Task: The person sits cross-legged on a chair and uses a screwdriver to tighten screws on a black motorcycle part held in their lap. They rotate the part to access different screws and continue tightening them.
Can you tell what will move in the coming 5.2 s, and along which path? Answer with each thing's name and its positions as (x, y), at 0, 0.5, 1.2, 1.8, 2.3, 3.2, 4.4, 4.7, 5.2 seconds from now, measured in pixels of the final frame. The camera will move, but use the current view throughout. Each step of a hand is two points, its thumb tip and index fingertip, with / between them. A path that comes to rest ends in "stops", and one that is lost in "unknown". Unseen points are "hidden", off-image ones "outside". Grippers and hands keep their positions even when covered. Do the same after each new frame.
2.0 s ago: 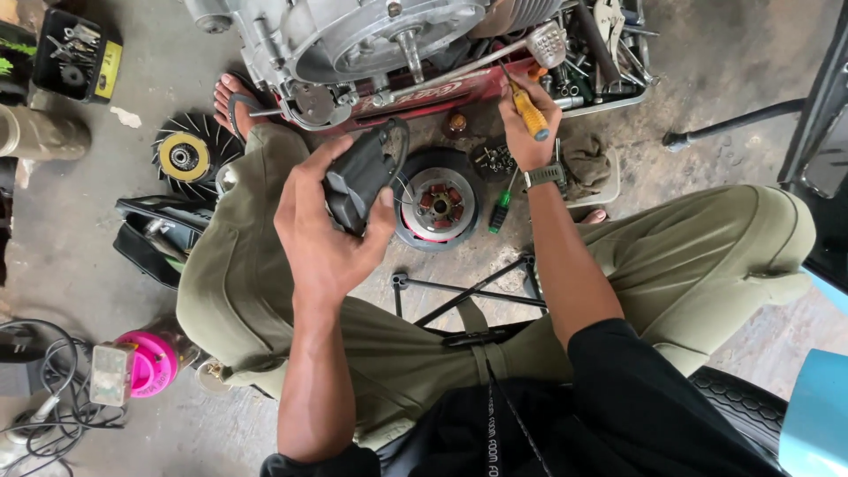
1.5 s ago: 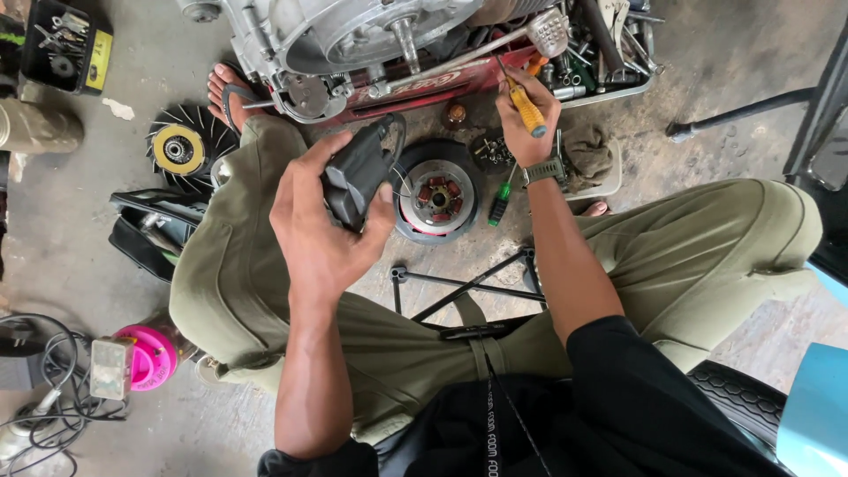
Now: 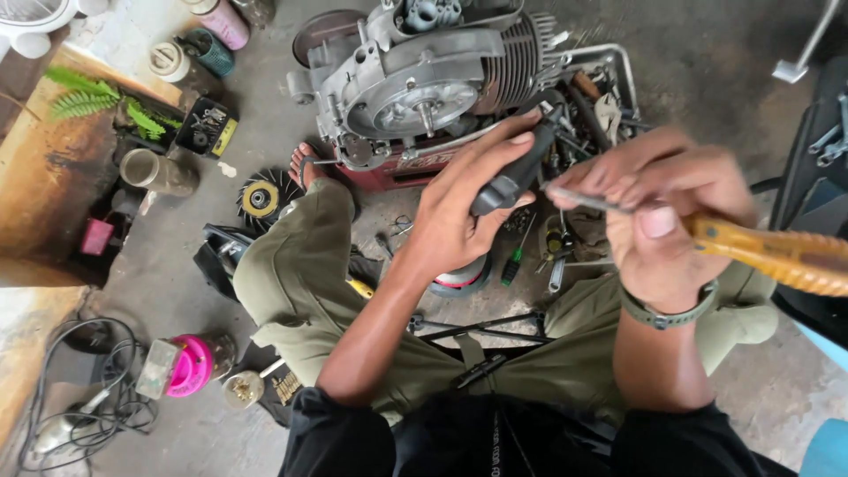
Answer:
black ignition coil module with cable: (511, 172) (484, 171) (463, 181) (463, 193) (465, 191) (453, 180) (452, 179) (453, 177) (462, 183)
yellow-handled screwdriver: (735, 241) (668, 242) (641, 216) (618, 229) (614, 218) (606, 190) (613, 178) (610, 184) (640, 161)
left hand: (525, 196)/(525, 141) (497, 190)/(476, 160) (453, 192)/(468, 161) (459, 198)/(476, 165) (463, 194)/(473, 163) (470, 201)/(461, 148) (475, 201)/(465, 148) (473, 202)/(465, 147) (478, 213)/(449, 158)
right hand: (651, 208)/(637, 191) (585, 201)/(606, 190) (531, 207)/(554, 192) (508, 203)/(522, 193) (504, 205)/(514, 197) (505, 192)/(518, 181) (511, 173)/(523, 168) (507, 174)/(523, 168) (552, 163)/(558, 164)

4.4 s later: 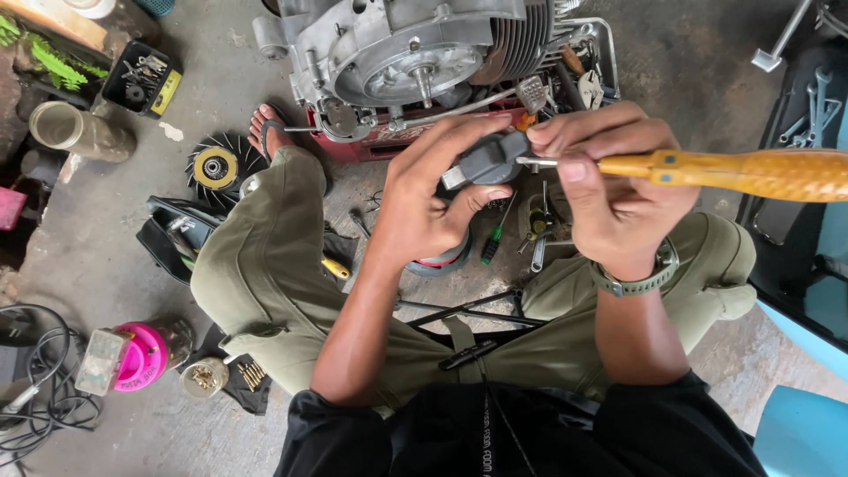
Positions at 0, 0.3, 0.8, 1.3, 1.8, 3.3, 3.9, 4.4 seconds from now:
black ignition coil module with cable: (486, 159) (487, 157) (495, 163) (515, 182) (505, 185) (494, 177) (491, 176) (488, 174)
yellow-handled screwdriver: (696, 168) (694, 175) (731, 150) (737, 165) (705, 187) (680, 192) (670, 199) (652, 198)
left hand: (512, 185)/(504, 122) (510, 187)/(504, 121) (508, 197)/(483, 133) (512, 201)/(531, 183) (449, 181)/(522, 181) (439, 175)/(509, 169) (442, 169)/(509, 166) (446, 166)/(510, 161)
right hand: (567, 155)/(580, 150) (564, 157)/(581, 150) (618, 147)/(624, 148) (636, 173)/(639, 165) (600, 204)/(603, 182) (570, 205)/(571, 189) (559, 212)/(562, 195) (539, 209)/(541, 199)

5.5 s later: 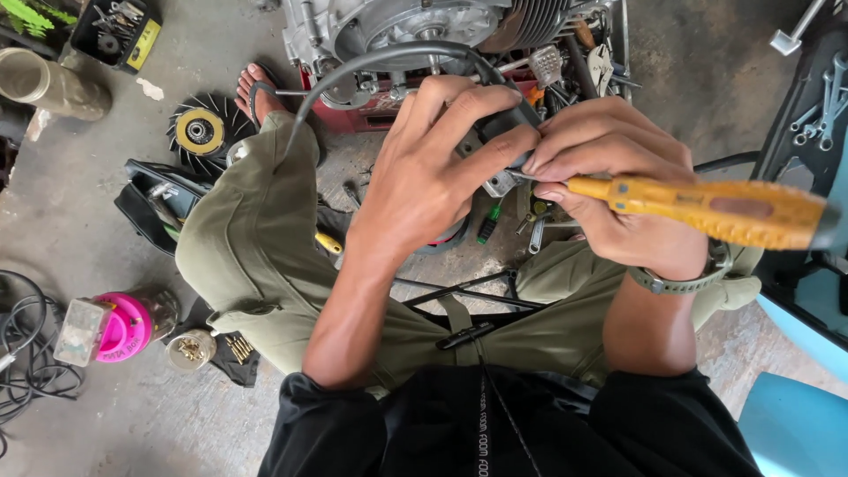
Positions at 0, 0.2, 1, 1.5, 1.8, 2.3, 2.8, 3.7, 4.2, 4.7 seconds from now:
yellow-handled screwdriver: (669, 201) (689, 186) (673, 189) (682, 189) (687, 176) (682, 172) (670, 190) (666, 192) (653, 206) (670, 189)
left hand: (506, 132)/(525, 133) (497, 124)/(524, 131) stops

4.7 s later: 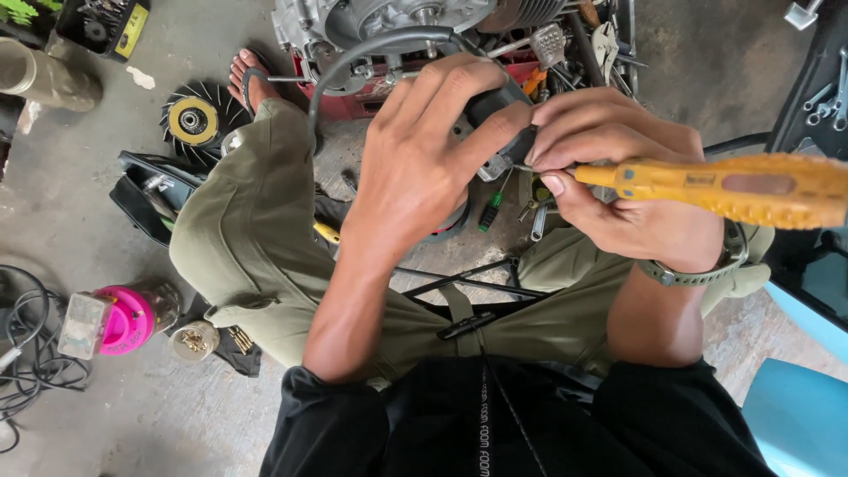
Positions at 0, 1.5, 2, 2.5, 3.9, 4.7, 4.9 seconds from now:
black ignition coil module with cable: (497, 123) (536, 203) (530, 205) (529, 205) (491, 193) (455, 146) (420, 127)
yellow-handled screwdriver: (678, 182) (670, 245) (685, 224) (646, 252) (720, 216) (657, 112) (607, 128)
left hand: (491, 107)/(517, 111) (503, 209)/(558, 199) (503, 199)/(549, 205) (499, 190)/(546, 202) (452, 219)/(509, 181) (444, 164)/(481, 102) (409, 143)/(436, 77)
right hand: (542, 170)/(543, 167) (578, 229)/(581, 228) (582, 229)/(586, 227) (561, 230)/(564, 229) (624, 227)/(614, 219) (587, 110)/(584, 106) (563, 109)/(567, 99)

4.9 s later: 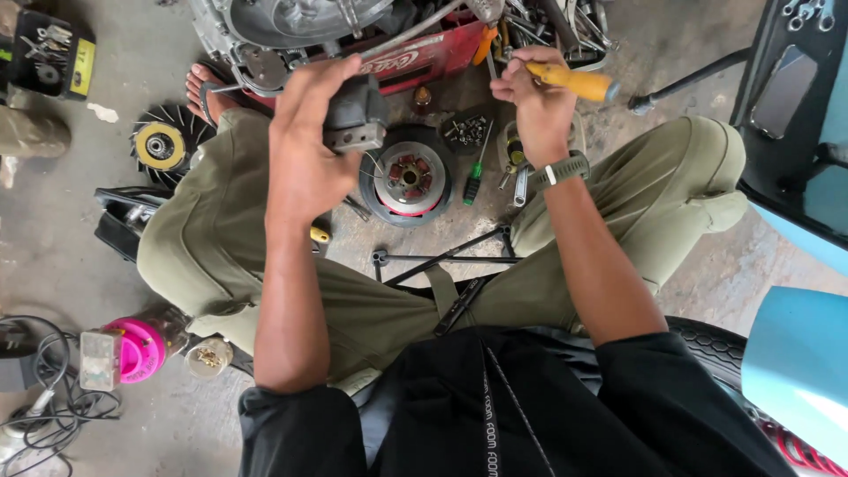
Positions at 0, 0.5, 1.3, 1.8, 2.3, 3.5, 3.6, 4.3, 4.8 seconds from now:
black ignition coil module with cable: (352, 114) (323, 102) (333, 106) (338, 105) (360, 112) (372, 124) (374, 125) (377, 123) (372, 115)
yellow-handled screwdriver: (562, 77) (523, 62) (519, 72) (502, 56) (537, 72) (547, 186) (541, 193) (516, 201) (513, 178)
left hand: (350, 132)/(351, 60) (313, 134)/(312, 52) (325, 127)/(325, 60) (326, 136)/(331, 66) (343, 124)/(353, 69) (359, 114)/(372, 105) (369, 109)/(374, 105) (362, 112)/(375, 102) (365, 98)/(378, 93)
right hand: (513, 65)/(515, 54) (506, 45)/(499, 40) (504, 53)/(495, 51) (481, 43)/(484, 32) (502, 46)/(499, 55) (481, 172)/(484, 153) (475, 177)/(481, 158) (445, 169)/(453, 158) (433, 148)/(450, 143)

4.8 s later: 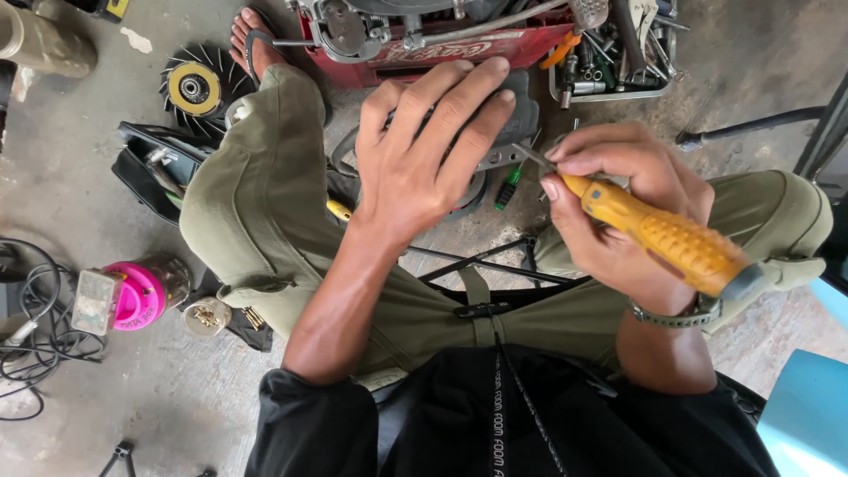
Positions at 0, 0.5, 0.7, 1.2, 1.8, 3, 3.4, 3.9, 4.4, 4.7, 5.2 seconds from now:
black ignition coil module with cable: (496, 119) (513, 116) (555, 102) (617, 222) (652, 299) (687, 314) (673, 305) (665, 298) (674, 301) (674, 304) (666, 303)
yellow-handled screwdriver: (636, 220) (632, 224) (691, 203) (769, 312) (777, 438) (771, 407) (775, 392) (770, 384) (773, 395) (757, 407) outside
left hand: (496, 100)/(508, 97) (510, 104)/(523, 94) (531, 76)/(559, 79) (616, 268)/(619, 182) (659, 327)/(674, 251) (696, 342)/(704, 260) (683, 334)/(688, 252) (673, 325)/(680, 243) (682, 334)/(680, 245) (684, 333)/(687, 247) (678, 333)/(678, 244)
right hand: (545, 167)/(571, 167) (558, 169)/(575, 170) (599, 156)/(624, 151) (682, 267)/(726, 255) (703, 370)/(726, 350) (703, 368)/(721, 370) (699, 351)/(730, 346) (693, 362)/(703, 349) (704, 361)/(714, 356) (689, 366)/(718, 359) (776, 355)/(788, 339)

